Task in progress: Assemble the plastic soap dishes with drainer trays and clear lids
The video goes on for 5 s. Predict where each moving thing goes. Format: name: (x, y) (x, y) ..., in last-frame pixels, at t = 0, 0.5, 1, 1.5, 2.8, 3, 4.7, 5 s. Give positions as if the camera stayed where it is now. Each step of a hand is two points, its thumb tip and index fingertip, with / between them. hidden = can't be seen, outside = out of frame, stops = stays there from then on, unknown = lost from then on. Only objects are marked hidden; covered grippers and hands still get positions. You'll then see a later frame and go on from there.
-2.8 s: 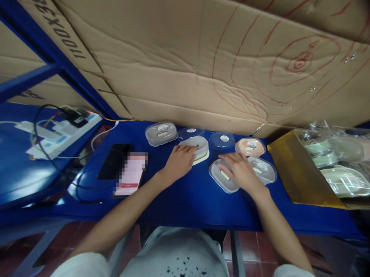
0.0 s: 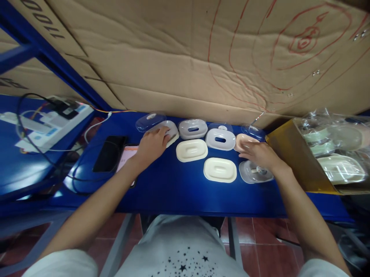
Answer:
grey slotted drainer tray: (165, 132) (152, 117) (158, 124) stops
grey slotted drainer tray: (193, 129) (193, 129) (193, 129) (193, 129) (193, 129) (192, 128) (194, 137) (194, 137)
grey slotted drainer tray: (256, 172) (256, 172) (256, 172) (250, 175) (265, 156) stops
peach slotted drainer tray: (248, 144) (253, 131) (245, 134) stops
cream soap dish base: (192, 150) (192, 150) (185, 155) (184, 156) (188, 157) (188, 160) (185, 160) (182, 157)
cream soap dish base: hidden hidden hidden hidden (245, 191) (252, 176) stops
left hand: (167, 135)/(167, 130) (160, 126)/(162, 120) (181, 149)/(186, 141) (232, 194)/(239, 183) (193, 155)/(195, 146) (197, 145)/(197, 135) (180, 173)/(186, 168) (179, 176)/(185, 170)
right hand: (241, 151)/(240, 148) (251, 139)/(247, 133) (257, 158)/(249, 148) (255, 171)/(251, 155) (241, 171)/(233, 162) (232, 188)/(226, 177) outside (200, 166)/(180, 153)

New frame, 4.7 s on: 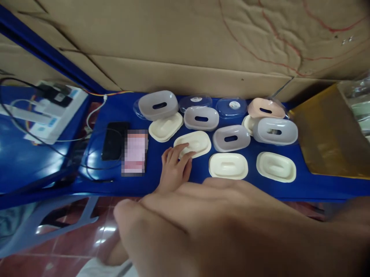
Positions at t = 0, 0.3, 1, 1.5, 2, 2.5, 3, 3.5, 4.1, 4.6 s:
grey slotted drainer tray: (231, 138) (231, 138) (231, 138) (231, 138) (231, 138) (231, 138) (229, 141) (229, 168) (226, 167) (220, 163)
cream soap dish base: (193, 145) (190, 142) (192, 145) (189, 150) (187, 153) (179, 160) (188, 161) (180, 160) stops
cream soap dish base: (249, 125) (249, 125) (256, 128) (259, 137) stops
clear lid with sticker: (232, 108) (232, 108) (232, 108) (232, 108) (232, 108) (232, 108) (232, 108) (232, 108) (232, 108) (232, 116)
left hand: (188, 159)/(194, 154) (188, 162)/(194, 155) (191, 160)/(196, 152) (186, 163)/(192, 157) (189, 165)/(194, 161) (210, 161)/(214, 151) (193, 165)/(196, 153) (220, 182)/(222, 175) (215, 177)/(219, 174) (211, 175)/(215, 169)
right hand: (174, 275)/outside (213, 157)/(185, 142) (266, 135)/(257, 128) (269, 147)/(258, 145) (236, 158)/(226, 148) (234, 180)/(228, 168) (241, 154)/(233, 149) (238, 186)/(229, 181) (243, 148)/(230, 141) (231, 126)/(230, 109)

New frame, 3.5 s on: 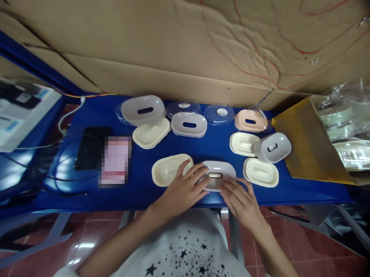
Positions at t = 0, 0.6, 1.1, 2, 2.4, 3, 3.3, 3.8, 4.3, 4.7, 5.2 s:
grey slotted drainer tray: (189, 125) (189, 125) (189, 125) (189, 125) (189, 125) (180, 156) (181, 167) (183, 174) (182, 170) (183, 171) (187, 137)
grey slotted drainer tray: (216, 175) (213, 175) (206, 171) (203, 172) (216, 144) (225, 136) stops
cream soap dish base: (172, 170) (172, 170) (172, 170) (172, 170) (161, 164) (176, 173) (180, 181) hidden hidden hidden hidden
clear lid with sticker: (183, 109) (183, 109) (183, 109) (183, 109) (183, 109) (183, 109) (183, 109) (183, 111) (182, 159) (182, 168) (186, 134)
clear lid with sticker: (219, 115) (219, 115) (220, 122) (205, 169) (217, 141) (226, 134) stops
left hand: (207, 189)/(209, 182) (203, 184)/(206, 181) (198, 183)/(202, 176) (195, 183)/(195, 168) (181, 171)/(182, 160) (168, 182)/(165, 164) (171, 185)/(173, 170) (172, 189)/(175, 177) (169, 184)/(161, 161) (173, 183)/(167, 160) (157, 153)/(155, 138)
right hand: (225, 193)/(216, 188) (229, 154)/(217, 148) (219, 132)/(217, 115) (205, 189)/(199, 169) (217, 157)/(214, 137) (192, 169)/(182, 166) (192, 182)/(181, 179) (186, 129)/(179, 114) (186, 173)/(172, 157) (182, 184)/(172, 172) (186, 150)/(177, 137)

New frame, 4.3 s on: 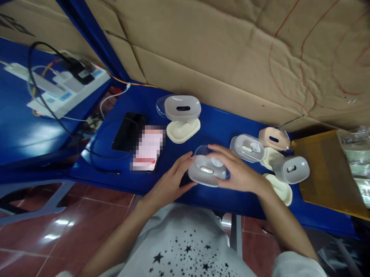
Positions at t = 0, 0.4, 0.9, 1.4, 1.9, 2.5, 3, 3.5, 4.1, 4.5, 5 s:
grey slotted drainer tray: (183, 108) (183, 108) (183, 108) (181, 118) (203, 177) (197, 167) (208, 173) (208, 175) (210, 177) (206, 172) (187, 136)
grey slotted drainer tray: (207, 171) (206, 171) (215, 141) (221, 128) stops
cream soap dish base: (183, 129) (183, 129) (185, 129) (185, 157) (184, 170) (193, 178) hidden hidden hidden hidden hidden
cream soap dish base: (278, 189) (278, 189) (278, 189) (278, 189) (278, 189) (278, 189) (278, 189) (278, 189) (278, 189) (278, 189) (267, 187)
clear lid with sticker: (161, 106) (161, 106) (161, 106) (161, 106) (161, 106) (161, 106) (161, 106) (196, 145) (214, 177) (209, 172) (189, 134)
clear lid with sticker: (212, 161) (206, 169) (216, 138) (222, 126) stops
left hand: (194, 181)/(195, 158) (197, 180)/(200, 158) (187, 149)/(188, 135) (182, 176)/(184, 169) (179, 184)/(178, 169) (186, 178)/(188, 157) (183, 137)/(186, 121) (193, 156)/(196, 133) (204, 192)/(219, 174) (205, 186)/(213, 168) (208, 165)/(220, 150)
right hand: (214, 174)/(205, 156) (205, 184)/(198, 170) (216, 152)/(210, 139) (190, 125)/(183, 126) (194, 187)/(192, 170) (210, 186)/(194, 180) (217, 193)/(205, 187) (227, 197)/(229, 182) (218, 194)/(214, 183) (213, 188)/(208, 176) (256, 198)/(256, 185)

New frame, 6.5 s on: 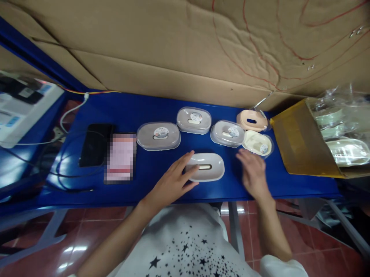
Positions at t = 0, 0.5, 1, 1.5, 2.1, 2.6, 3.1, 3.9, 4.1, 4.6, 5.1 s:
grey slotted drainer tray: (205, 167) (204, 169) (204, 171) (205, 173) (200, 173) (199, 173) (200, 172) (198, 172) (198, 169) (194, 144) (194, 144)
cream soap dish base: (257, 142) (257, 142) (257, 142) (257, 142) (257, 142) (257, 142) (257, 142) (257, 142) (257, 142) (236, 162) (202, 172)
clear lid with sticker: (259, 148) (255, 156) (254, 169) (208, 170) (199, 171) (199, 171) (200, 170) (198, 170) (199, 167) (194, 142) (194, 142)
left hand: (196, 181)/(199, 168) (191, 183)/(200, 176) (203, 185)/(214, 179) (198, 189)/(200, 175) (194, 187)/(196, 169) (190, 185)/(193, 170) (190, 186)/(193, 170) (190, 186)/(193, 166) (192, 183)/(193, 163) (204, 180)/(212, 173) (196, 184)/(202, 179)
right hand: (243, 167)/(234, 154) (253, 166)/(255, 149) (249, 180)/(261, 159) (214, 186)/(214, 162) (203, 187)/(198, 167) (202, 186)/(193, 172) (204, 186)/(191, 182) (201, 186)/(191, 172) (199, 190)/(193, 169) (240, 178)/(234, 167) (259, 129)/(263, 124)

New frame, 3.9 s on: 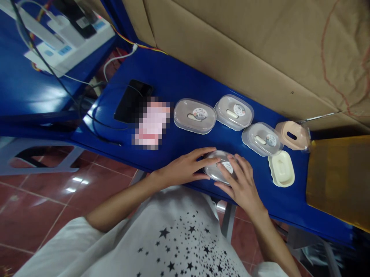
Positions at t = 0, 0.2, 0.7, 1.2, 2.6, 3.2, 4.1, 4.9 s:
grey slotted drainer tray: (221, 167) (223, 164) (227, 138) stops
peach slotted drainer tray: (292, 135) (292, 135) (292, 135) (289, 138) (226, 172) (225, 172) (228, 173) (232, 178)
cream soap dish base: (282, 168) (282, 168) (259, 172) (222, 168) hidden hidden hidden hidden
clear lid with sticker: (222, 165) (224, 163) (227, 135) stops
clear lid with sticker: (306, 136) (306, 136) (306, 136) (308, 148) (307, 181) (296, 176) (231, 172) (233, 176)
left hand: (208, 177)/(221, 160) (211, 174)/(222, 157) (226, 178)/(238, 175) (215, 178)/(221, 174) (211, 180)/(218, 171) (211, 179)/(217, 172) (215, 184)/(228, 165) (216, 180)/(230, 181)
right hand: (217, 181)/(219, 165) (217, 184)/(223, 163) (258, 189)/(257, 177) (300, 149)/(304, 143) (221, 188)/(212, 177) (281, 169)/(305, 171) (231, 192)/(228, 180) (233, 195)/(237, 189)

